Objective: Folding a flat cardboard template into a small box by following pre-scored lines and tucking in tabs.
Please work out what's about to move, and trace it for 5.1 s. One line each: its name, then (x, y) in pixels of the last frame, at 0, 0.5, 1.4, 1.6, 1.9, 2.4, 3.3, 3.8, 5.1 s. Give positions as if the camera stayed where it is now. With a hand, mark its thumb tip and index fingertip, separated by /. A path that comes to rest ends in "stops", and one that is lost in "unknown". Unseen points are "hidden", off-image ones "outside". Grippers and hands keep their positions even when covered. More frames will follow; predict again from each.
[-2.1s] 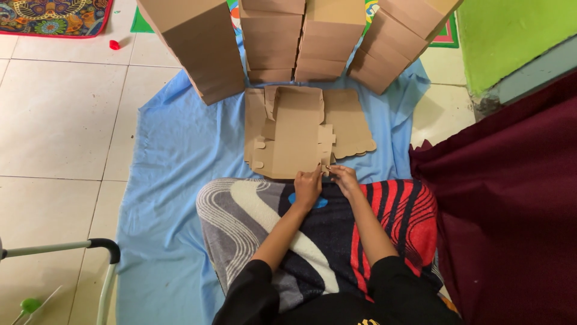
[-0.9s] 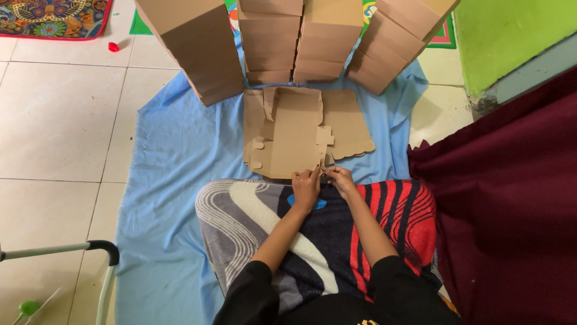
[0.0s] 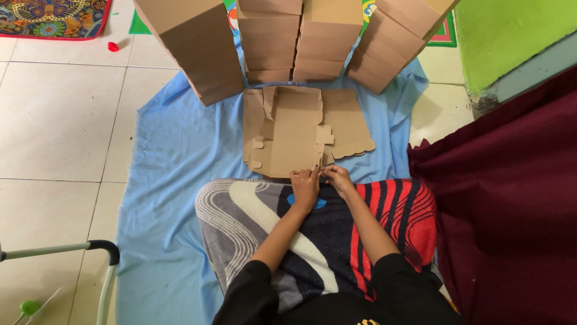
brown cardboard box template: (295, 134) (295, 133) (312, 134) (316, 136) (315, 139) (319, 137) (320, 135) (328, 135) (326, 134)
left hand: (321, 172)/(319, 167) (321, 171)/(318, 171) (272, 167)/(272, 158) (282, 160)/(286, 159) (292, 163)/(297, 163) (286, 167)/(291, 166) (293, 168)/(293, 163) (306, 175)/(294, 162) (311, 175)/(301, 169)
right hand: (322, 171)/(323, 170) (322, 170)/(322, 171) (345, 164)/(351, 168) (350, 164)/(354, 167) (352, 163)/(355, 165) (358, 161)/(363, 167) (310, 172)/(308, 172) (326, 167)/(326, 169) (320, 169)/(318, 172)

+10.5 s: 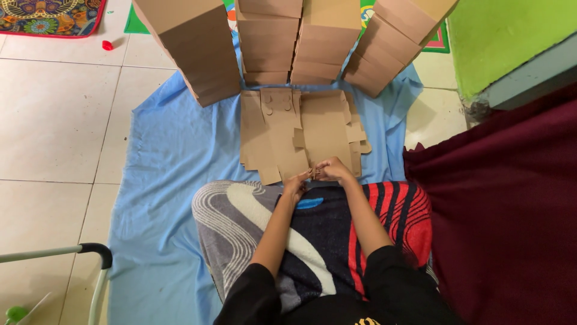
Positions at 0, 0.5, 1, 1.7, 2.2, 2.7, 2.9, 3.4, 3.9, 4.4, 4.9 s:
left hand: (311, 172)/(309, 172) (315, 175)/(309, 172) (316, 176)/(306, 162) (301, 176)/(303, 161) (296, 177)/(298, 160) (332, 162)/(323, 146) (350, 150)/(346, 136) (349, 147)/(350, 130) (351, 163)/(349, 138) (344, 161)/(343, 160) (339, 165)/(341, 162)
right hand: (320, 172)/(317, 167) (318, 175)/(313, 167) (352, 158)/(359, 148) (350, 158)/(361, 152) (345, 172)/(348, 152) (344, 172)/(345, 157) (352, 158)/(346, 150) (348, 164)/(346, 156) (346, 162)/(352, 165) (358, 161)/(349, 165) (355, 161)/(349, 164)

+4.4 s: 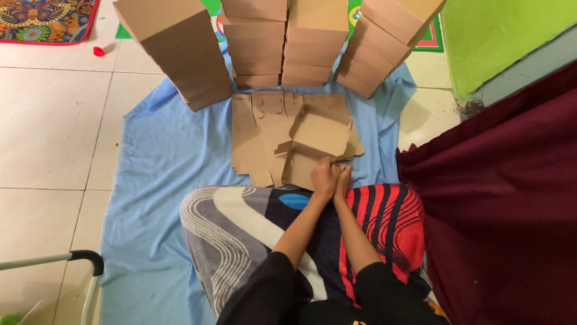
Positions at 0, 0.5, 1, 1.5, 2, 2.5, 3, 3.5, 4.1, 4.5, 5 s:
left hand: (334, 166)/(333, 165) (328, 170)/(330, 167) (326, 174)/(329, 171) (327, 174)/(330, 172) (326, 171)/(329, 166) (327, 174)/(330, 167) (324, 179)/(326, 177) (285, 164)/(273, 160) (284, 169)/(281, 166) (288, 173)/(287, 169) (288, 171)/(287, 168)
right hand: (348, 165)/(340, 169) (345, 166)/(340, 168) (342, 166)/(340, 167) (338, 167)/(339, 167) (335, 170)/(337, 169) (333, 169)/(335, 168) (329, 165)/(334, 166) (331, 169)/(334, 172) (314, 164)/(314, 159) (280, 158)/(276, 146) (281, 159)/(284, 158)

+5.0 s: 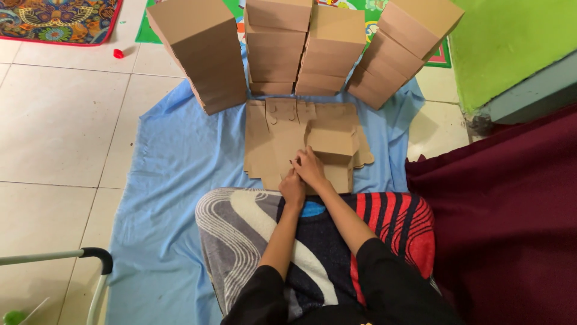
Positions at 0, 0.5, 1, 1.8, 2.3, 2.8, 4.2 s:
right hand: (294, 162)/(297, 161) (316, 150)/(313, 145) (319, 152)/(322, 147) (312, 172)/(310, 169) (316, 171)/(314, 164) stops

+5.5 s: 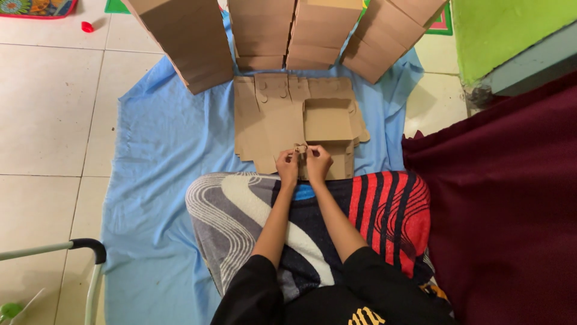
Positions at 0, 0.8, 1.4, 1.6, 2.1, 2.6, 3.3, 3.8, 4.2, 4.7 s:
brown cardboard box template: (328, 141) (327, 139) (324, 140) (325, 140) (324, 141) (323, 142) (319, 139) (324, 140) (327, 141) (315, 147)
left hand: (296, 149)/(297, 151) (295, 149)/(295, 150) (296, 153)/(291, 148) (296, 152)/(292, 147) (298, 153)/(294, 146) (295, 148)/(295, 149) (302, 153)/(295, 145) (298, 153)/(299, 143) (298, 154)/(301, 139) (290, 150)/(284, 136)
right hand: (308, 151)/(308, 147) (306, 150)/(304, 147) (306, 157)/(305, 144) (305, 157)/(303, 145) (303, 160)/(302, 148) (303, 161)/(301, 150) (313, 166)/(309, 156) (355, 147)/(368, 139) (350, 138)/(361, 125) (339, 141)/(346, 133)

